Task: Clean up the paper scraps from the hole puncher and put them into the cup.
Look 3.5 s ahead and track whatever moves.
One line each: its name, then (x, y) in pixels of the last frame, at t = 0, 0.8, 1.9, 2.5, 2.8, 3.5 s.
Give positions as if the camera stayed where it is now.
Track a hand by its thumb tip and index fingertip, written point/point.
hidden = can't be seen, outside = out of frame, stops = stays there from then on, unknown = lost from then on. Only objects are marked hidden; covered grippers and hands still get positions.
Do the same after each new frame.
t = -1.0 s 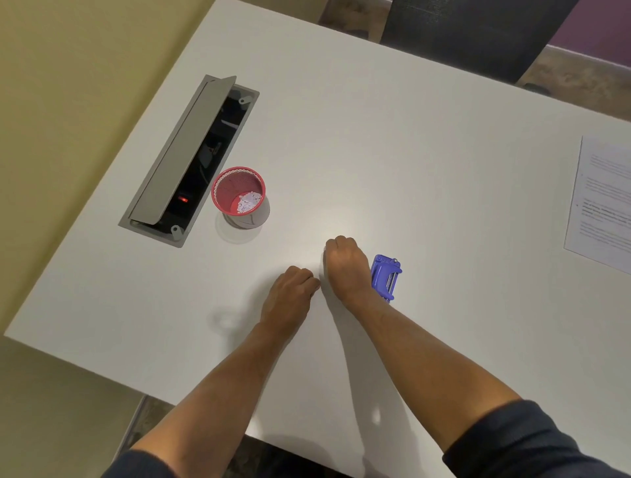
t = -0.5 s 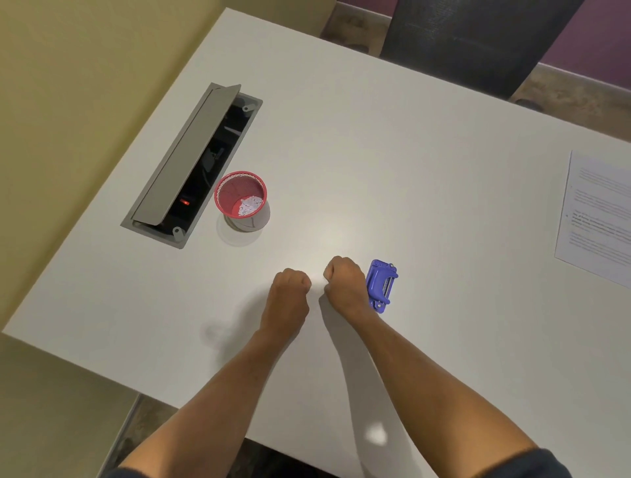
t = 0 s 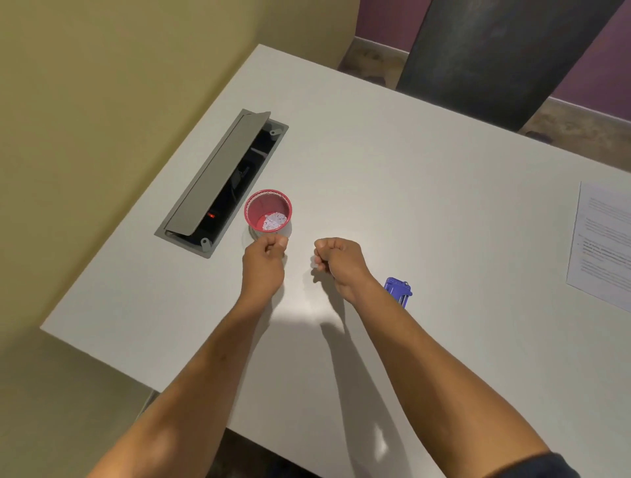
blue hole puncher: (398, 292) (398, 292) (398, 292) (398, 307) (347, 300) (283, 285)
left hand: (280, 238)/(285, 244) (252, 189)/(254, 189) (373, 291)/(368, 291) (383, 307)/(380, 317) (327, 298)/(328, 306) (266, 287)/(270, 292)
right hand: (321, 254)/(318, 252) (282, 197)/(277, 198) (424, 322)/(427, 304) (419, 341)/(430, 320) (423, 342)/(433, 317) (422, 347)/(432, 324)

